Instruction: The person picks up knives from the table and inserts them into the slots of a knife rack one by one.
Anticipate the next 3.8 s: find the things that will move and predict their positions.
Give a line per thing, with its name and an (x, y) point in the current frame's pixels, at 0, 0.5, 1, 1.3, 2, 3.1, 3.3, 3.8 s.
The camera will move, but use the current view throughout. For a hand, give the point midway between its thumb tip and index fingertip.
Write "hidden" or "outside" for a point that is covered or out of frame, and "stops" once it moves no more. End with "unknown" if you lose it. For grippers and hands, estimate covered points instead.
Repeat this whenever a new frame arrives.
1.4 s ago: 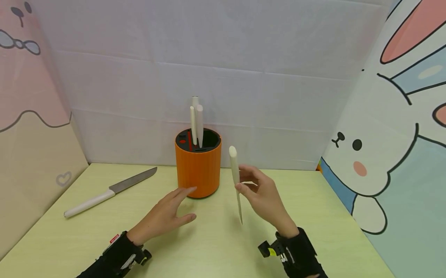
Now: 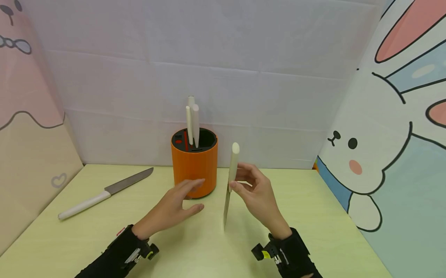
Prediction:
knife with slim cream handle: (230, 185) (230, 186) (228, 186) (229, 187) (228, 185) (216, 166) (212, 158) (202, 127)
left hand: (203, 193) (217, 170) (231, 154) (234, 154) (236, 156) (221, 136) (216, 125) (205, 91)

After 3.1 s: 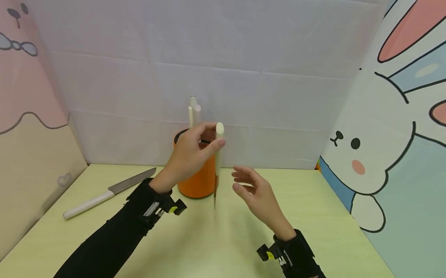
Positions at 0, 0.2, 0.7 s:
knife with slim cream handle: (217, 166) (214, 158) (204, 127)
left hand: (223, 136) (218, 125) (207, 91)

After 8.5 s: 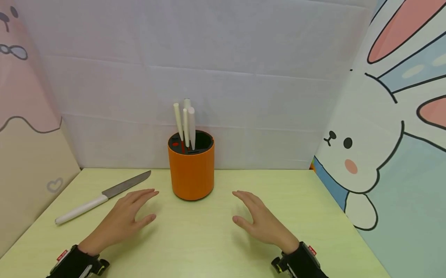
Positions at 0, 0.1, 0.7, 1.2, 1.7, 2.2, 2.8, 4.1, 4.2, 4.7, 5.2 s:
large knife with white handle: (105, 196) (105, 196) (105, 196) (105, 196) (105, 196) (105, 198) (104, 205) (131, 217) (136, 218) (164, 216) (191, 214)
left hand: (155, 204) (149, 204) (113, 201) (100, 203) (94, 204) (94, 207) (92, 214) (123, 224) (125, 225) (152, 221) (179, 219)

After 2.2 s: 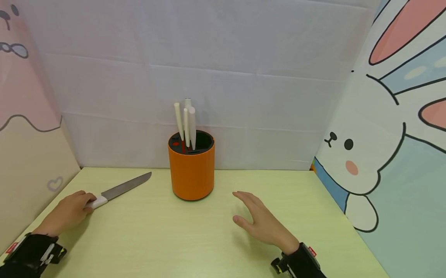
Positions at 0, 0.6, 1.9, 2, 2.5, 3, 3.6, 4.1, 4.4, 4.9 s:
large knife with white handle: (105, 198) (104, 205) (131, 217) (135, 218) (164, 216) (191, 214) (208, 217) (213, 220) stops
left hand: (93, 206) (91, 213) (123, 224) (125, 224) (152, 221) (179, 219) (196, 220) (201, 222) stops

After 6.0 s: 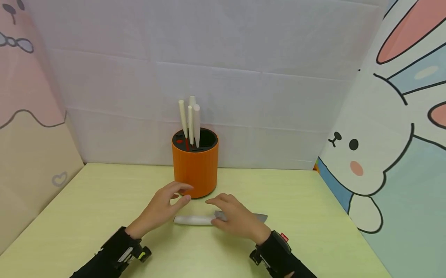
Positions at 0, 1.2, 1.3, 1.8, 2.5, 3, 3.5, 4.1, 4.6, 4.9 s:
large knife with white handle: (217, 219) (219, 219) (220, 219) (228, 207) (233, 191) (230, 185) (226, 181) (223, 183) stops
left hand: (191, 193) (187, 190) (187, 190) (188, 190) (188, 189) (189, 190) (189, 191) (191, 191) (208, 173) (219, 157)
right hand: (208, 212) (200, 220) (201, 219) (211, 204) (218, 185) (222, 175) stops

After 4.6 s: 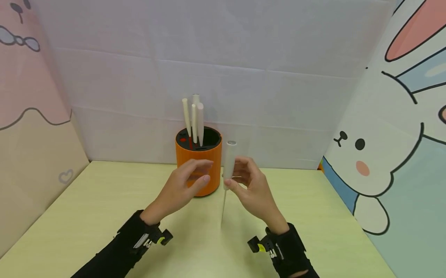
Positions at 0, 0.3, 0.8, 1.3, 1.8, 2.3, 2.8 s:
large knife with white handle: (227, 182) (226, 182) (227, 182) (226, 180) (226, 179) (214, 156) (202, 126)
left hand: (211, 171) (222, 156) (232, 152) (233, 154) (232, 151) (220, 124) (207, 87)
right hand: (227, 171) (225, 172) (226, 171) (226, 171) (226, 168) (229, 168) (237, 178)

